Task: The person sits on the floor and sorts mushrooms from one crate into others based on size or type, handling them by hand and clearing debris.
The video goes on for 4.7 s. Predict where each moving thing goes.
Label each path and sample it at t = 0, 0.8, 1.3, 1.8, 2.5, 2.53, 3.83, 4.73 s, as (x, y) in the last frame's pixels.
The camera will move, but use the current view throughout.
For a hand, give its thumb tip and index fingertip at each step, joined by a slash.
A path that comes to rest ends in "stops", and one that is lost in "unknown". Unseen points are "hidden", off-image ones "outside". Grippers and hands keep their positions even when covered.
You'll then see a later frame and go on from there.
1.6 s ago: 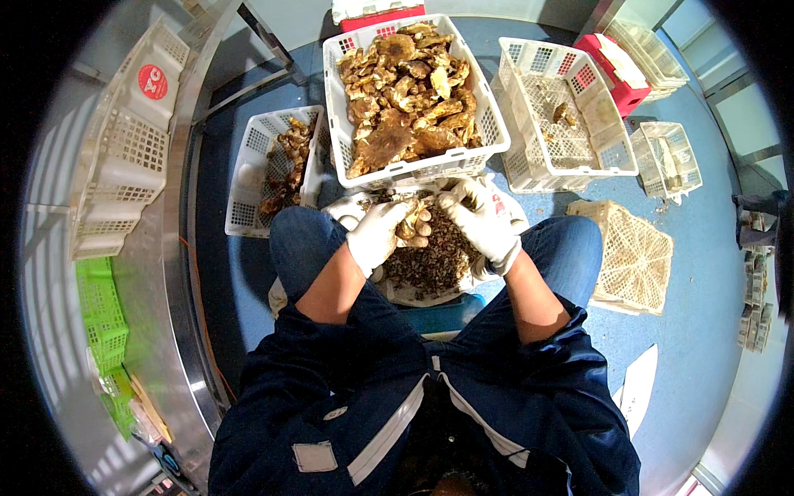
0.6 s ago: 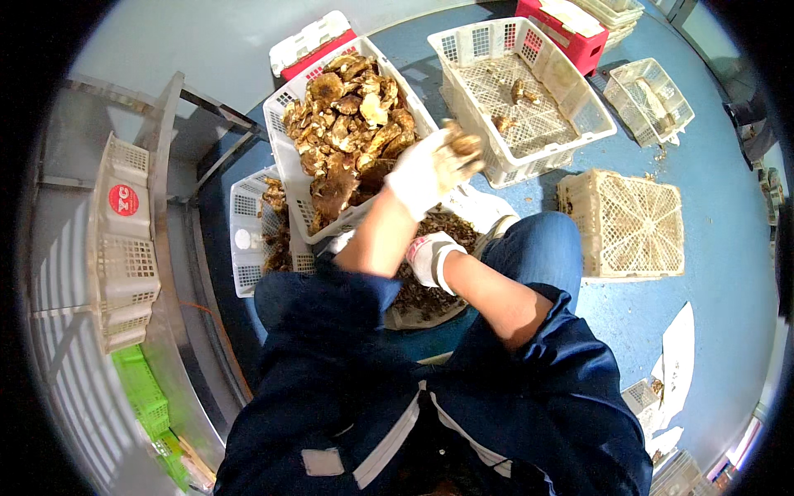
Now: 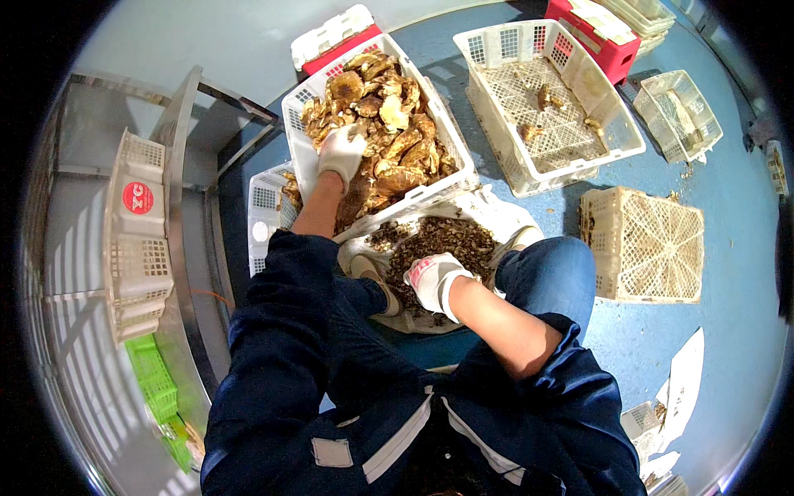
large wide-capped mushroom: hidden hidden (357, 130) (324, 166) (392, 265) (393, 268) (391, 277) (399, 270)
small paring knife: hidden hidden hidden hidden (409, 227) (407, 230) hidden (413, 252)
left hand: (359, 134)/(355, 122) (353, 139)/(345, 132) (372, 131)/(355, 124) (344, 181)/(356, 168) (364, 254)/(362, 222) (355, 251)/(360, 223) (393, 280)/(388, 250) (401, 283)/(395, 253)
right hand: (426, 292)/(421, 286) (432, 291)/(426, 285) (431, 292)/(428, 290) (399, 235)/(408, 232) (423, 219)/(414, 217) (419, 222)/(412, 222) (409, 271)/(419, 263) (419, 263)/(434, 263)

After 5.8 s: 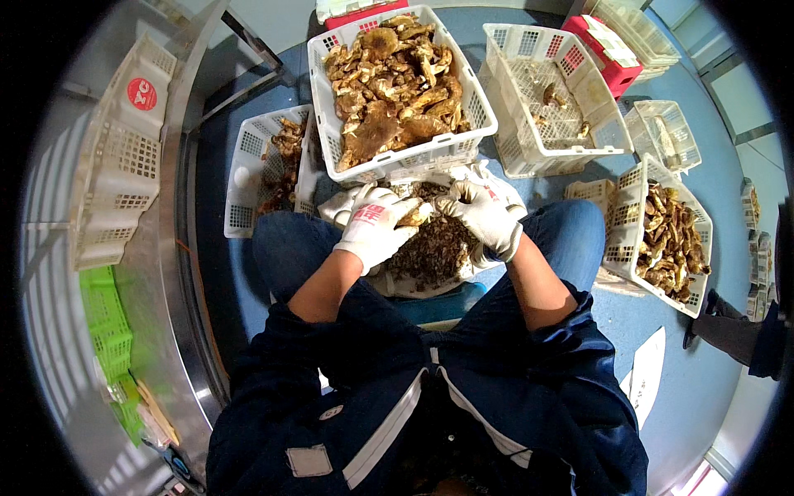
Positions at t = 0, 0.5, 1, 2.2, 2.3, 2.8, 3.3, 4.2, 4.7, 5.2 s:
large wide-capped mushroom: (412, 216) (411, 221) (410, 235) (408, 241) (408, 241) (399, 242) (403, 236) (402, 232) (402, 234) (400, 239)
left hand: (412, 229)/(417, 200) (414, 229)/(411, 199) (419, 226)/(417, 201) (415, 214)/(425, 200) (415, 216)/(420, 204) (404, 225)/(411, 211) (412, 214)/(417, 209) (400, 218)/(416, 208) (394, 219)/(409, 207) (392, 223)/(404, 210)

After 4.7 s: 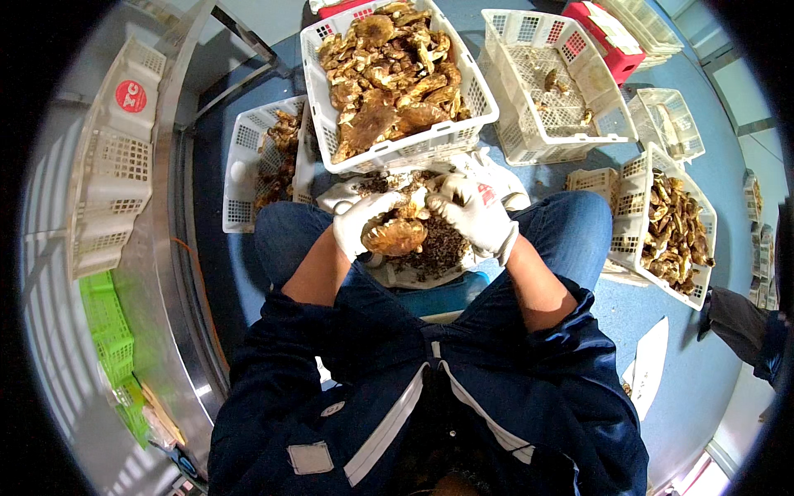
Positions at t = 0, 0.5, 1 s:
large wide-capped mushroom: (399, 227) (397, 232) (393, 242)

